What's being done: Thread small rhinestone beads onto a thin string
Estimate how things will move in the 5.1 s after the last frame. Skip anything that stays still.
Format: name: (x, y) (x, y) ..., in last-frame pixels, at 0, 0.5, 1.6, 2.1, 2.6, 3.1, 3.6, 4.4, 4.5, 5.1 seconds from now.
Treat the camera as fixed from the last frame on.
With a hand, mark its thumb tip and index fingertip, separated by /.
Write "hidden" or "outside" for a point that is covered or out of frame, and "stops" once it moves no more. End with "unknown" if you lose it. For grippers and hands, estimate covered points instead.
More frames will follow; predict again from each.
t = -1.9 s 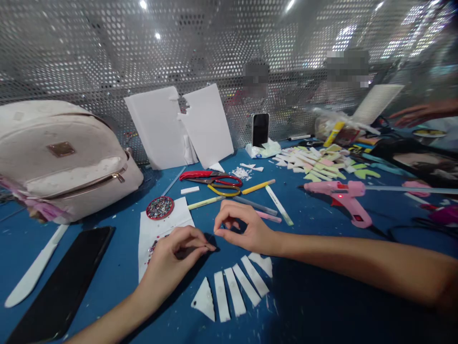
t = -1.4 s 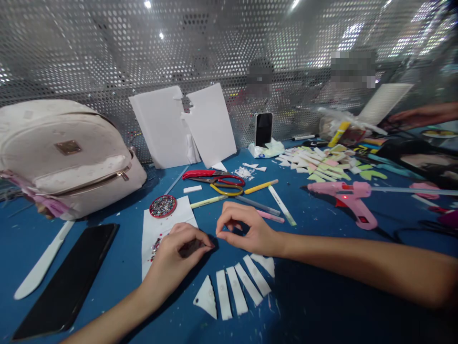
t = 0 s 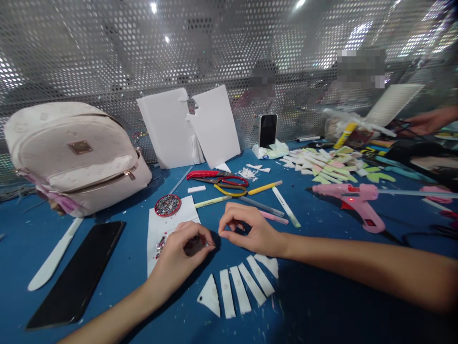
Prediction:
thin beaded string: (219, 239) (219, 237) (218, 235) (219, 232) (218, 234) (217, 234) (216, 234) (215, 230) (216, 231) (212, 238)
left hand: (210, 244)/(212, 246) (211, 244)/(212, 246) (209, 241)/(209, 242) (209, 241)/(210, 242) (209, 241)/(210, 242) (208, 239)/(209, 242) (208, 238)/(211, 241) (206, 236)/(208, 235) (206, 236)/(208, 235) (206, 237)/(208, 239)
right hand: (220, 234)/(222, 233) (220, 233)/(223, 234) (221, 229)/(223, 229) (222, 228)/(223, 227) (221, 230)/(222, 229) (220, 229)/(221, 230) (220, 229)/(222, 231) (221, 226)/(221, 226) (221, 225)/(221, 226) (215, 244)/(214, 236)

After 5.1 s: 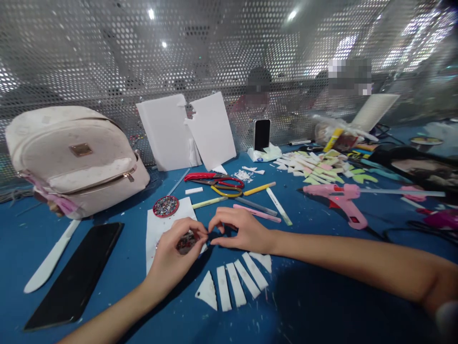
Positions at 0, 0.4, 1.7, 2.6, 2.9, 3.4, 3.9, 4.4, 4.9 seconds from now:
thin beaded string: (209, 236) (214, 229) stops
left hand: (204, 236)/(206, 237) (204, 252)/(215, 255) (187, 217)/(189, 215) (172, 238)/(173, 242) (171, 239)/(172, 243) (162, 243)/(166, 250) (162, 241)/(164, 245) stops
right hand: (212, 242)/(211, 234) (214, 224)/(216, 224) (215, 225)/(216, 228) stops

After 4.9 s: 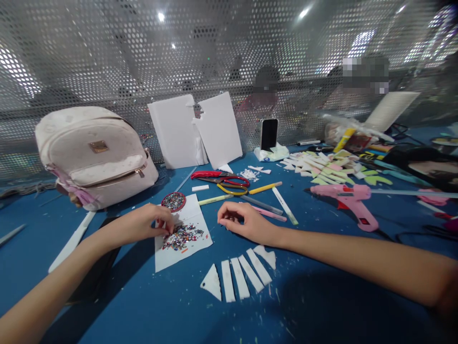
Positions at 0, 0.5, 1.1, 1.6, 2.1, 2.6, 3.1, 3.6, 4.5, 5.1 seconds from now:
left hand: (170, 231)/(171, 236) (168, 230)/(170, 233) (170, 232)/(172, 237) (171, 234)/(171, 238) (189, 227)/(189, 230) (205, 235)/(207, 228) (207, 237)/(208, 229) (209, 239)/(209, 232) (205, 236)/(206, 229) (204, 235)/(206, 229)
right hand: (220, 222)/(222, 224) (220, 221)/(222, 224) (220, 222)/(222, 224) (220, 221)/(222, 224) (220, 219)/(222, 222) (226, 216)/(226, 219) (229, 214)/(228, 216) (230, 213)/(229, 216) (230, 213)/(230, 216) (227, 215)/(227, 218)

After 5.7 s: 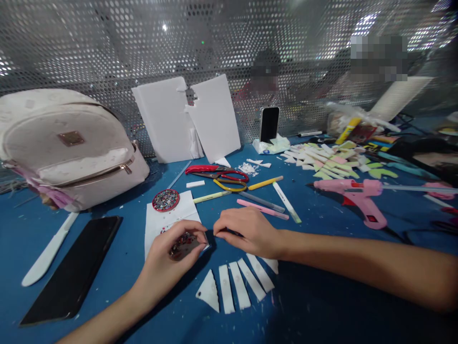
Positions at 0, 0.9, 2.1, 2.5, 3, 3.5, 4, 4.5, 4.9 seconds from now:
thin beaded string: (212, 235) (212, 235) (217, 252) (218, 249) (218, 240) (213, 228) (212, 227) (212, 238) (215, 237)
left hand: (201, 242)/(205, 233) (199, 239)/(203, 233) (216, 250)/(211, 237) (214, 249)/(219, 255) (214, 268)/(225, 274) (204, 241)/(209, 246) (202, 238)/(206, 243) (208, 240)/(211, 246) (212, 253)/(221, 261)
right hand: (218, 235)/(216, 237) (219, 233)/(218, 235) (220, 248)/(218, 251) (221, 245)/(219, 247) (218, 237)/(217, 240) (223, 207)/(217, 212) (222, 210)/(217, 216) (218, 238)/(208, 232) (217, 235)/(214, 235)

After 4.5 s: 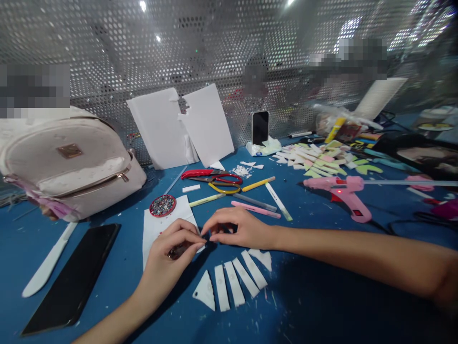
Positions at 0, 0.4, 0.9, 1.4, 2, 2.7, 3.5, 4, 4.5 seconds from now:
thin beaded string: (206, 239) (209, 238) (206, 233) (205, 231) (205, 227) (204, 222) (204, 219) (212, 223) (209, 243)
left hand: (202, 241)/(206, 247) (206, 254)/(214, 261) (207, 256)/(215, 263) (208, 260)/(217, 266) (206, 265)/(219, 269) (203, 262)/(214, 266) (204, 261)/(214, 266) (203, 255)/(214, 260) (204, 244)/(208, 252)
right hand: (212, 238)/(202, 233) (211, 236)/(208, 237) (215, 227)/(200, 228) (218, 221)/(200, 225) (219, 218)/(198, 217) (219, 215)/(197, 212) (221, 210)/(199, 201) (221, 209)/(201, 202) (210, 248)/(208, 243)

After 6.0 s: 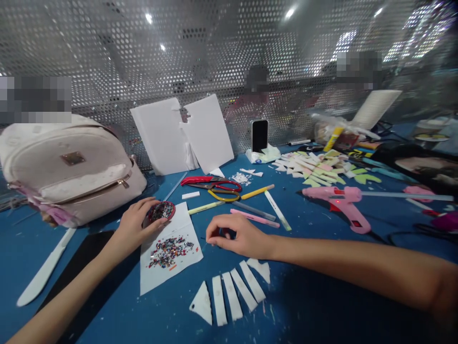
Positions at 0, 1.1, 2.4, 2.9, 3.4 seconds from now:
left hand: (165, 219)/(161, 204) (144, 221)/(157, 197) (137, 219)/(150, 205) (139, 221)/(155, 204) (141, 217)/(153, 203)

